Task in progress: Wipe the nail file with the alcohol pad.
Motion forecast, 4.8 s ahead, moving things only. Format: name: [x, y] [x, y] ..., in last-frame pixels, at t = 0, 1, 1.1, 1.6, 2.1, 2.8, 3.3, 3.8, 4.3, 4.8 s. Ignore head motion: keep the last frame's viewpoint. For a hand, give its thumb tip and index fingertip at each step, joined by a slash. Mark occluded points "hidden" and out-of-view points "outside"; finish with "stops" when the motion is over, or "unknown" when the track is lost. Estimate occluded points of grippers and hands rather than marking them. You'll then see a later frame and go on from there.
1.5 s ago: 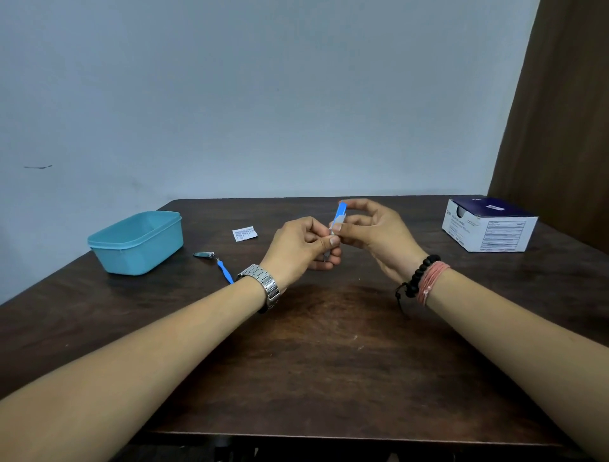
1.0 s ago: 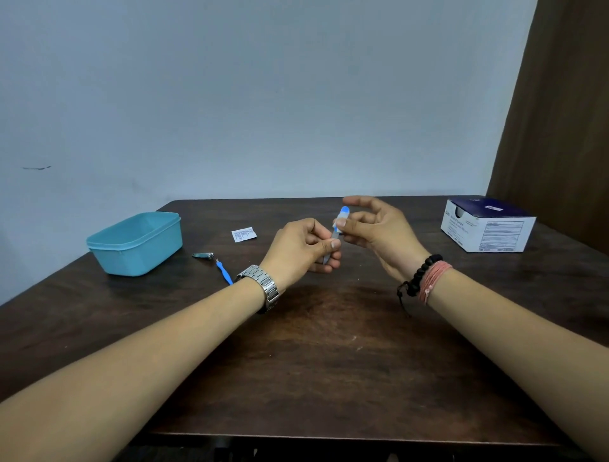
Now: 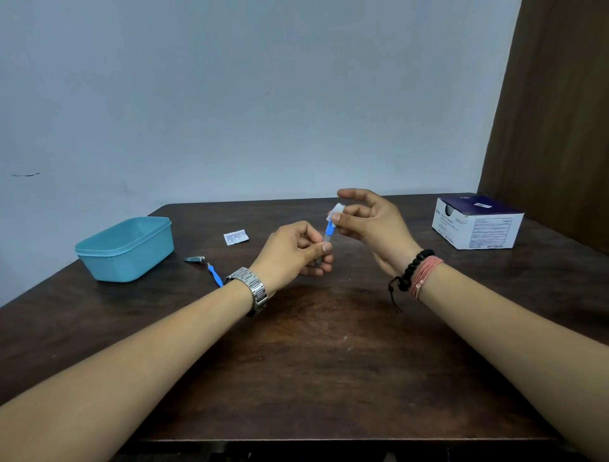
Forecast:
blue-handled metal nail file: [327, 237] [323, 230] [318, 225] [306, 217] [299, 219] [320, 225] [321, 237] [320, 237] [319, 239] [320, 243]
white alcohol pad: [336, 211] [332, 219] [331, 222] [327, 225] [335, 216] [319, 232] [331, 220] [327, 227] [322, 232] [321, 237]
left hand: [328, 244]/[320, 246] [323, 234]/[316, 238] [314, 223]/[309, 226] [305, 211]/[304, 212] [296, 214]/[306, 215] [316, 237]/[320, 255] [316, 243]/[317, 259] stops
right hand: [330, 217]/[336, 195] [328, 223]/[332, 206] [328, 225]/[332, 207] [325, 227]/[330, 214] [330, 220]/[330, 213] [322, 231]/[327, 230] [332, 218]/[343, 219] [329, 226]/[338, 226] [325, 230]/[335, 231] [322, 238]/[332, 237]

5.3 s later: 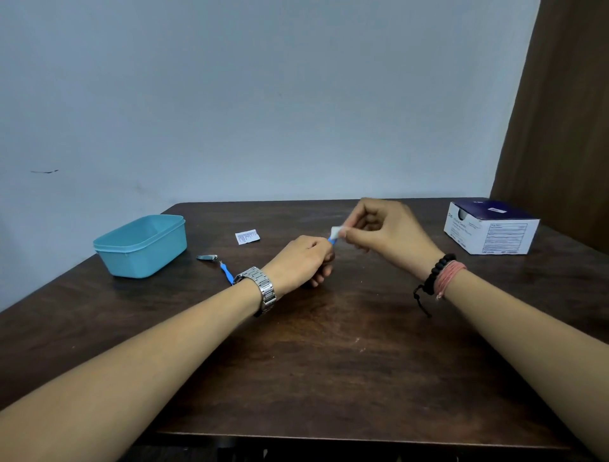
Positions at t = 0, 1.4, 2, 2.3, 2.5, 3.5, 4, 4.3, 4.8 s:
blue-handled metal nail file: [332, 241] [337, 235] [328, 221] [333, 226] [332, 224] [334, 228] [334, 228] [334, 230] [326, 229]
white alcohol pad: [336, 232] [362, 210] [349, 208] [346, 223] [351, 214] [363, 212] [363, 220] [341, 230] [342, 235]
left hand: [326, 247]/[326, 260] [330, 240]/[325, 259] [318, 219]/[319, 235] [326, 222]/[326, 237] stops
right hand: [339, 233]/[349, 232] [365, 209]/[375, 213] [352, 208]/[355, 206] [349, 218]/[354, 220] [357, 210]/[360, 211] [368, 212]/[369, 212] [364, 219]/[366, 220] [344, 228]/[347, 227] [345, 234]/[347, 233]

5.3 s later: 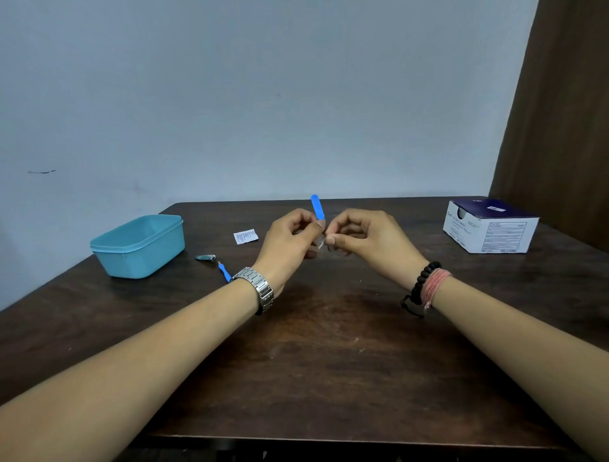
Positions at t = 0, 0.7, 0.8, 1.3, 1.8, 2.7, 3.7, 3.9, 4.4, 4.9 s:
blue-handled metal nail file: [322, 221] [333, 239] [335, 240] [336, 240] [336, 241] [338, 240] [335, 239] [336, 237] stops
white alcohol pad: [324, 243] [335, 231] [344, 215] [343, 218] [342, 222] [346, 218] [339, 232] [345, 226] [351, 218] [354, 215]
left hand: [321, 221]/[321, 228] [332, 235]/[329, 241] [333, 238]/[330, 243] [335, 238]/[331, 243] [334, 239]/[331, 244] [334, 237]/[333, 243] [331, 240]/[341, 247] stops
right hand: [326, 239]/[330, 239] [338, 231]/[346, 230] [345, 215]/[353, 216] [342, 219]/[352, 222] [342, 222]/[352, 224] [346, 217]/[356, 219] [339, 230]/[349, 230] [344, 224]/[355, 226] [348, 215]/[360, 218] [351, 213]/[362, 216]

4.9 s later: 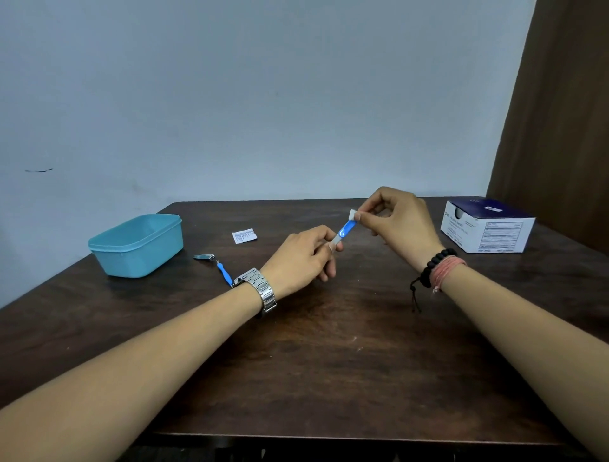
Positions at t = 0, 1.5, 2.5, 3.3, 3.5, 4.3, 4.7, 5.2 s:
blue-handled metal nail file: [339, 237] [334, 238] [336, 236] [314, 222] [295, 209] [333, 239] [332, 234] [337, 237]
white alcohol pad: [353, 214] [342, 224] [346, 215] [335, 234] [342, 228] [340, 233] [352, 214] [353, 215]
left hand: [331, 241]/[339, 248] [332, 238]/[340, 248] [333, 239]/[339, 249] [323, 223]/[321, 215] [305, 205]/[309, 211] [331, 241]/[340, 243] [325, 240]/[333, 244] [327, 243]/[337, 247]
right hand: [350, 213]/[361, 216] [344, 222]/[350, 209] [341, 218]/[340, 218] [329, 235]/[330, 234] [338, 228]/[333, 226] [343, 228]/[349, 229] [353, 211]/[353, 210] [353, 211]/[358, 214]

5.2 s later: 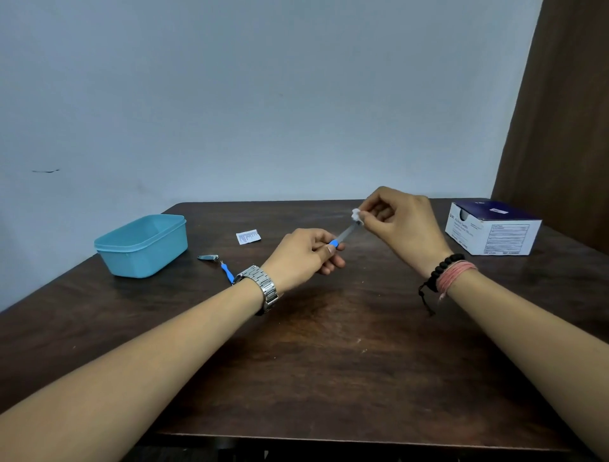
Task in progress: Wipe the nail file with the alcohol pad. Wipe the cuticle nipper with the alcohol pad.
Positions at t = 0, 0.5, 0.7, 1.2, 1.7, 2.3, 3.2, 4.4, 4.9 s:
blue-handled metal nail file: [341, 238] [289, 204] [186, 193] hidden hidden hidden hidden hidden hidden
white alcohol pad: [357, 216] [371, 218] [350, 230] [344, 234] [340, 231] [337, 242] [345, 234] hidden [348, 237]
small metal nail clipper (cuticle nipper): [208, 257] [208, 257] [208, 257] [208, 257] [267, 241] [341, 222] [343, 241] [340, 229] [342, 228]
left hand: [331, 244]/[340, 249] [281, 209]/[288, 214] [178, 196]/[183, 198] [174, 212]/[182, 211] [218, 238]/[226, 235] [337, 224]/[348, 215] [340, 236]/[348, 226] [341, 224]/[336, 226] [337, 221]/[342, 217]
right hand: [357, 213]/[362, 215] [373, 210]/[368, 212] [352, 222]/[353, 227] [346, 230]/[349, 234] [342, 227]/[342, 224] [339, 239]/[342, 237] [343, 236]/[351, 232] [338, 237]/[340, 234] [346, 230]/[350, 231]

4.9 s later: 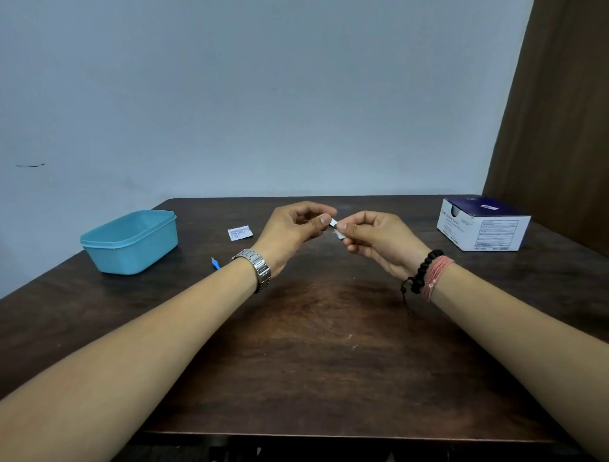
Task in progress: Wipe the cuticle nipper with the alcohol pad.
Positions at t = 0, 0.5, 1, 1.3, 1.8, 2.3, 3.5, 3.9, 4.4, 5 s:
white alcohol pad: [340, 233] [336, 229] [341, 223] [346, 212] [347, 215] [341, 221] [338, 225] [335, 227] [331, 230] [338, 237]
small metal nail clipper (cuticle nipper): [334, 224] [331, 225] [339, 221] [336, 218] [337, 221] [342, 220] [330, 221] [328, 211] [325, 213] [328, 217]
left hand: [329, 217]/[334, 213] [327, 218]/[324, 222] [328, 216]/[328, 225] [331, 213]/[332, 224] [330, 214]/[330, 225] [331, 212]/[326, 228] [326, 210]/[322, 221] [328, 213]/[331, 208] [328, 209]/[329, 221] [323, 222]/[330, 215]
right hand: [338, 226]/[342, 227] [334, 241]/[333, 224] [337, 230]/[336, 220] [339, 215]/[342, 215] [341, 217]/[340, 216] [332, 226]/[333, 224] [340, 219]/[339, 222] [334, 223]/[335, 227] [334, 223]/[335, 233] [335, 225]/[330, 239]

